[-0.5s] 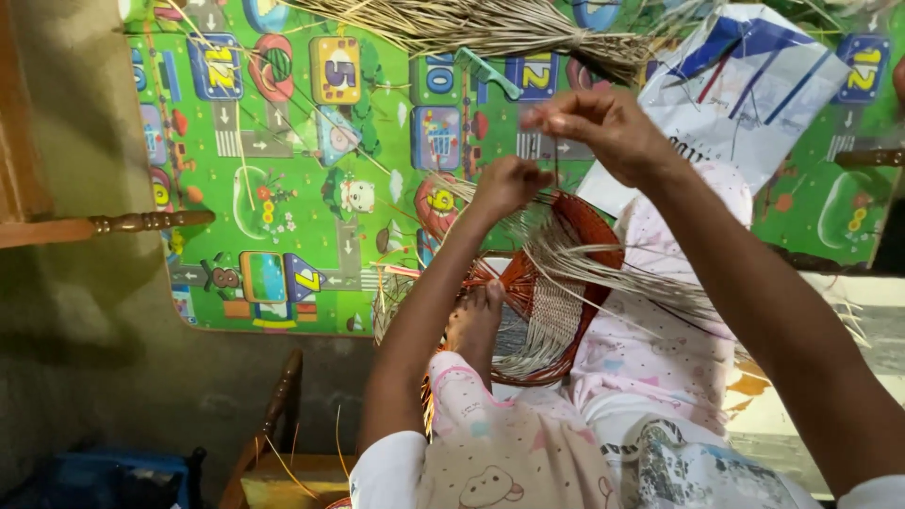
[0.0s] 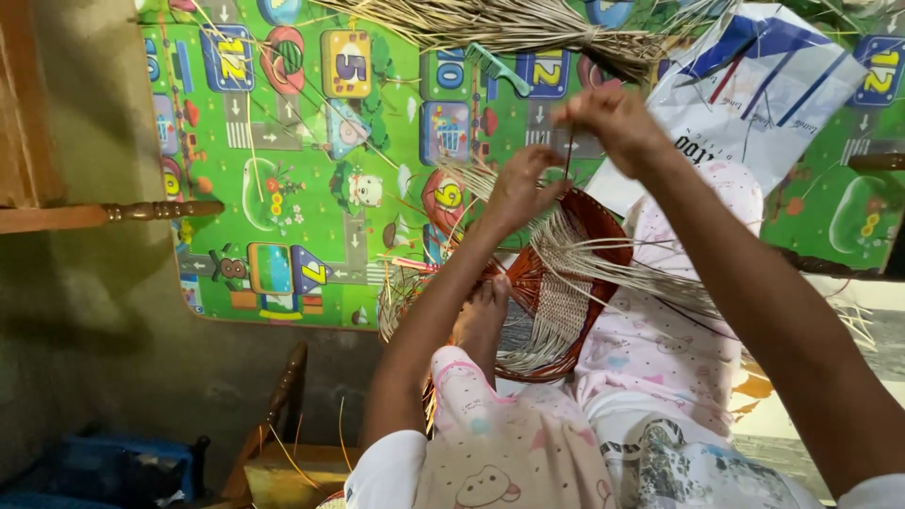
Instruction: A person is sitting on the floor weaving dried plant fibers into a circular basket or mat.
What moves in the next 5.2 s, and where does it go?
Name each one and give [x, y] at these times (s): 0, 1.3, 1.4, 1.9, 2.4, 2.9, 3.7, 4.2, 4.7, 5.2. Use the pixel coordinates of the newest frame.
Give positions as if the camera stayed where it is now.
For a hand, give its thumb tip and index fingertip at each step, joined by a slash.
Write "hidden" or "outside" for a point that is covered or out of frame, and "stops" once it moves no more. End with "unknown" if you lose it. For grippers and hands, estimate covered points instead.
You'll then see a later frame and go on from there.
left hand: [565, 184]/[559, 172] [490, 284]/[496, 287] [459, 301]/[465, 302] [462, 334]/[455, 337] [531, 242]/[534, 233] [533, 241]/[527, 240] [536, 234]/[532, 235] [533, 235]/[528, 228] [527, 236]/[517, 234] [528, 231]/[527, 229]
right hand: [567, 109]/[562, 117] [526, 286]/[507, 269] [524, 285]/[510, 273] [512, 281]/[519, 284] [539, 242]/[547, 242] [584, 204]/[559, 176] [540, 248]/[543, 222] [542, 235]/[551, 233] [540, 227]/[552, 223] [540, 224]/[553, 218]

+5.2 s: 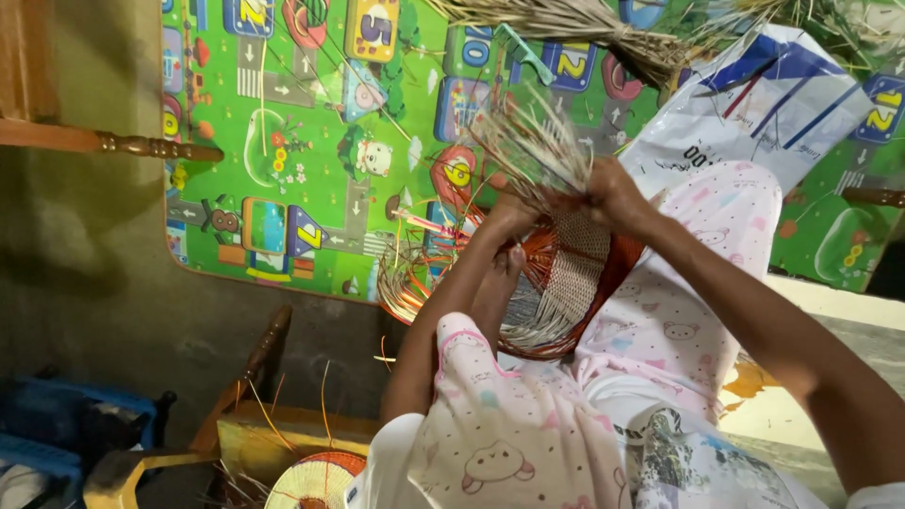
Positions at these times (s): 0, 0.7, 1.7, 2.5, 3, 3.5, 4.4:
left hand: [544, 211]/[542, 209] [562, 212]/[550, 208] [562, 203]/[554, 198] [562, 211]/[556, 199] [562, 214]/[558, 199] [565, 214]/[566, 200] [567, 202]/[567, 199]
right hand: [562, 201]/[575, 196] [566, 185]/[575, 186] [563, 189]/[571, 185] [567, 184]/[578, 183] [567, 186]/[576, 181] [563, 177]/[574, 173] [573, 194]/[574, 190]

